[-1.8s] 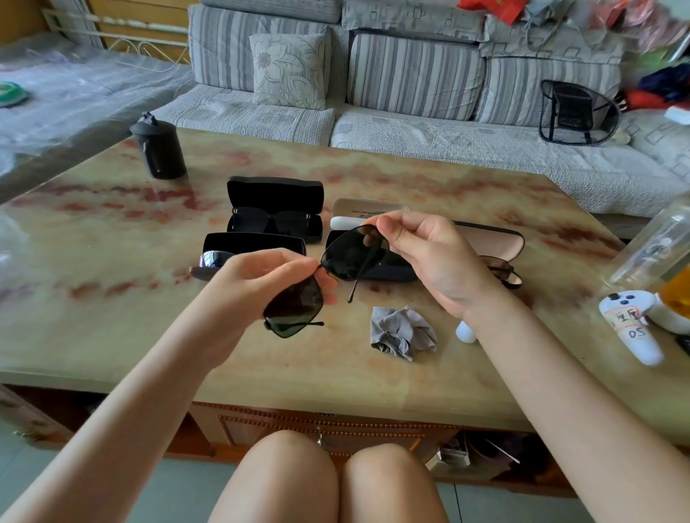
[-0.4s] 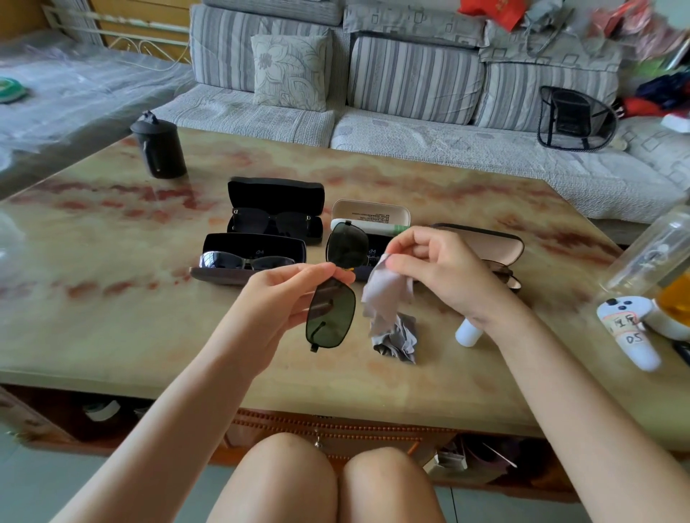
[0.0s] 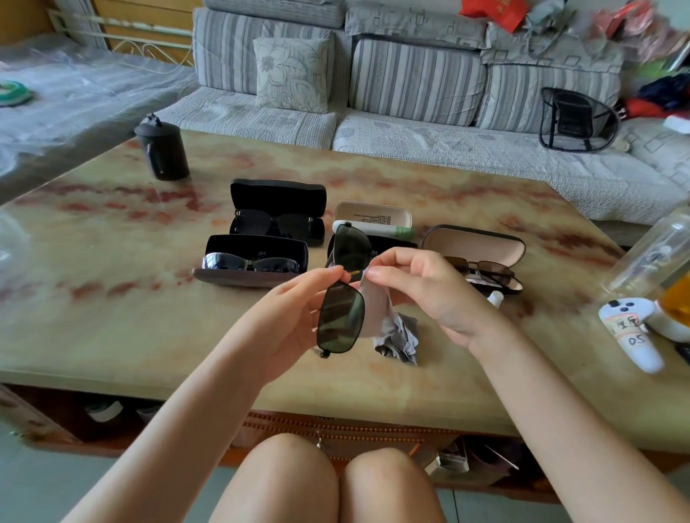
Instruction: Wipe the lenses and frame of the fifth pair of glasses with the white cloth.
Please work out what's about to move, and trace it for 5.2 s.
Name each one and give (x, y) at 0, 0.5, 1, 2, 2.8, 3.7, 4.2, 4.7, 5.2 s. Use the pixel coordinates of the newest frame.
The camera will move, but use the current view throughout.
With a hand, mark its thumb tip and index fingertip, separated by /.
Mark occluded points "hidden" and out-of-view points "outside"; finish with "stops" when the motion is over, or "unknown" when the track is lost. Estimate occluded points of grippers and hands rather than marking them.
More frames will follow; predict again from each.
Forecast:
dark green-lensed sunglasses: (345, 283) (338, 278) (335, 277) (348, 272) (353, 275) (364, 279) (373, 273) (357, 276) (366, 274)
white cleaning cloth: (376, 304) (371, 306) (382, 302) (382, 305) (377, 318) (367, 312) (371, 298) (369, 301) (372, 291)
left hand: (340, 274)/(358, 285) (325, 267)/(347, 279) (320, 267)/(344, 272) (338, 274)/(360, 275) (340, 281)/(364, 277) (361, 290)/(377, 285) (333, 287)/(343, 263) (359, 289)/(367, 283) (355, 271)/(373, 309)
right hand: (365, 273)/(364, 277) (373, 308)/(367, 299) (401, 269)/(388, 266) (359, 274)/(357, 296) (375, 293)/(372, 282) (358, 316)/(359, 308) (369, 313)/(362, 295) (361, 308)/(344, 294) (371, 289)/(353, 292)

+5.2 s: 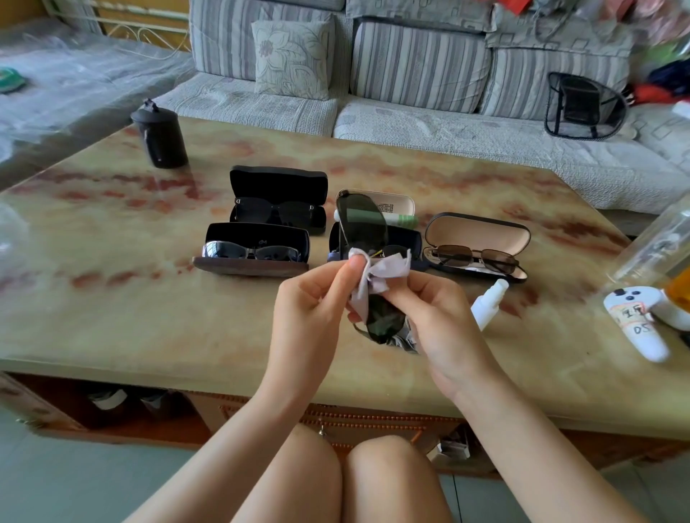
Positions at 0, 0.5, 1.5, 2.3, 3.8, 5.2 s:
white cleaning cloth: (376, 277) (366, 288) (374, 287) (391, 297) (382, 282) (391, 325)
left hand: (359, 257)/(376, 296) (355, 241)/(375, 270) (356, 261)/(385, 269) (346, 256)/(371, 242) (363, 271)/(380, 269) (348, 269)/(373, 269)
right hand: (375, 276)/(356, 279) (347, 296)/(344, 278) (356, 289)/(358, 282) (378, 307)/(359, 298) (380, 270)/(355, 281) (378, 324)/(362, 347)

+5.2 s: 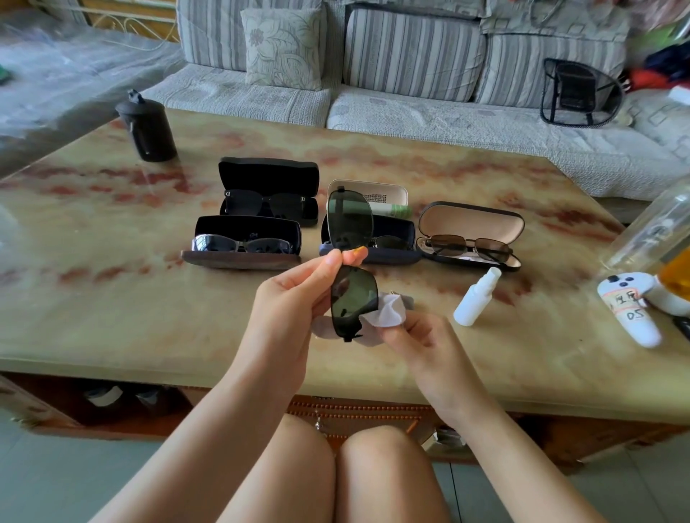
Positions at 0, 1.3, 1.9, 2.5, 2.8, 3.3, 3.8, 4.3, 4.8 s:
dark green-lensed sunglasses: (353, 259) (384, 295) (380, 302) (384, 301) (377, 297) (381, 301) (381, 296) (377, 294) (365, 282)
white cleaning cloth: (382, 315) (397, 263) (393, 239) (395, 237) (394, 261) (396, 237) (389, 268) (398, 232) (400, 249)
left hand: (337, 260)/(362, 259) (382, 293)/(396, 301) (379, 299)/(396, 311) (377, 291)/(398, 304) (367, 294)/(385, 303) (374, 296)/(391, 309) (378, 294)/(393, 307) (366, 288)/(384, 303) (354, 278)/(374, 290)
right hand: (368, 315)/(353, 338) (378, 288)/(373, 283) (401, 231)/(381, 220) (406, 238)/(396, 229) (389, 279)/(377, 259) (409, 230)/(381, 223) (379, 288)/(372, 271) (406, 227)/(387, 218) (400, 253)/(377, 242)

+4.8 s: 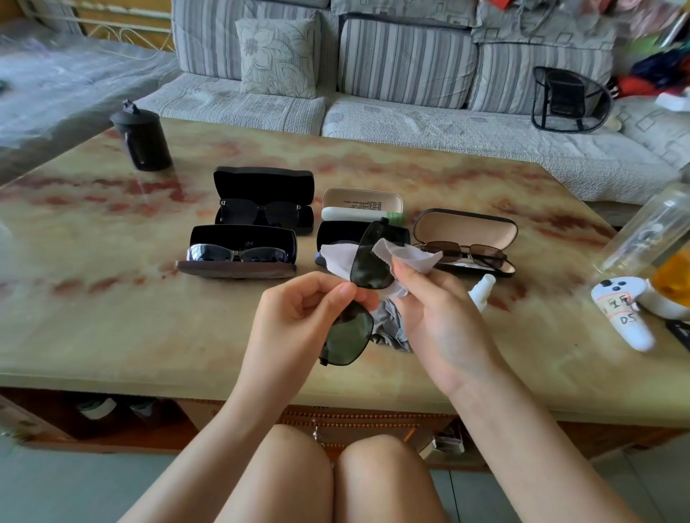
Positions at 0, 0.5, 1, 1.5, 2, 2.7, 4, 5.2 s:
dark green-lensed sunglasses: (360, 291) (361, 293) (359, 295) (356, 285) (336, 273) (364, 294) (359, 294) (367, 302)
white cleaning cloth: (395, 258) (387, 292) (407, 256) (409, 250) (404, 267) (372, 300) (401, 281) (379, 315)
left hand: (349, 288)/(369, 300) (349, 295)/(362, 304) (357, 283)/(367, 304) (366, 293)/(360, 280) (340, 308)/(326, 256) (342, 318)/(360, 269) (337, 321)/(352, 271) (348, 321)/(366, 278)
right hand: (395, 262)/(372, 252) (369, 302)/(368, 297) (398, 269)/(386, 256) (402, 253)/(396, 260) (395, 267)/(386, 272) (373, 295)/(379, 310) (395, 288)/(399, 298) (367, 325)/(374, 327)

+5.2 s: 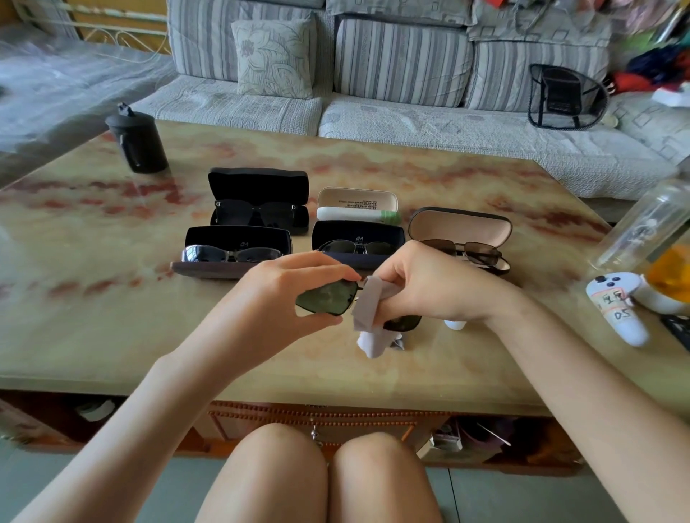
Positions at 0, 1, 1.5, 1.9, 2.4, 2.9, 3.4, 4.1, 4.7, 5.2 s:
dark green-lensed sunglasses: (359, 300) (355, 300) (349, 289) (349, 293) (352, 292) (362, 303) (362, 305) (352, 297) (345, 291) (342, 289)
white cleaning cloth: (371, 313) (369, 304) (400, 278) (414, 303) (405, 311) (371, 315) (381, 299) (412, 286) (419, 291) (417, 293)
left hand: (340, 319)/(357, 276) (336, 318)/(352, 272) (327, 313)/(342, 264) (329, 317)/(341, 268) (330, 317)/(345, 266) (342, 322)/(360, 279) (341, 326)/(358, 280) (331, 322)/(343, 271) (328, 319)/(341, 267) (329, 318)/(340, 262)
right hand: (359, 323)/(366, 325) (350, 304)/(371, 316) (396, 277)/(392, 298) (417, 320)/(409, 322) (407, 329)/(393, 315) (356, 316)/(369, 319) (376, 287)/(383, 314) (407, 290)/(394, 303) (408, 301)/(406, 311) (407, 306)/(414, 311)

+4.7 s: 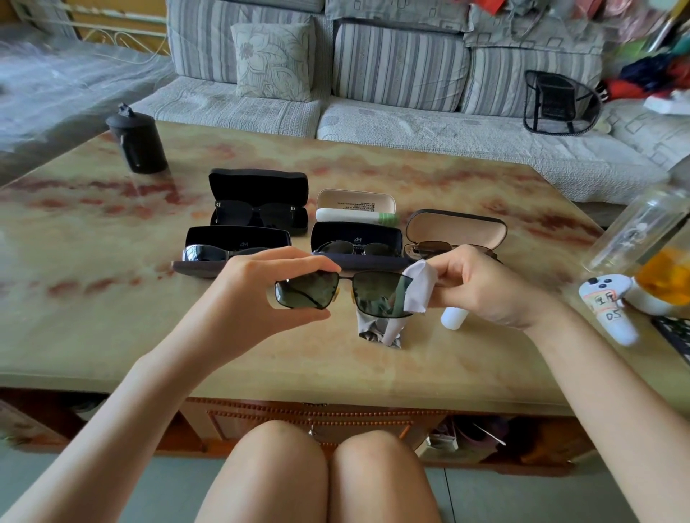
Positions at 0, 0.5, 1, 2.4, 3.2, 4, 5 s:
dark green-lensed sunglasses: (345, 289) (342, 287) (365, 306) (352, 300) (360, 300) (346, 287) (351, 283)
white cleaning cloth: (416, 290) (415, 292) (379, 314) (400, 321) (380, 285) (422, 288) (410, 224)
left hand: (328, 316)/(340, 266) (329, 315)/(339, 261) (348, 327)/(363, 283) (329, 324)/(346, 276) (336, 319)/(353, 275) (332, 316)/(339, 263) (344, 266)/(356, 296)
right hand: (406, 300)/(404, 309) (404, 304)/(412, 309) (364, 313)/(372, 320) (406, 335)/(396, 333) (363, 277)/(378, 309) (410, 295)/(417, 311) (394, 223)/(384, 245)

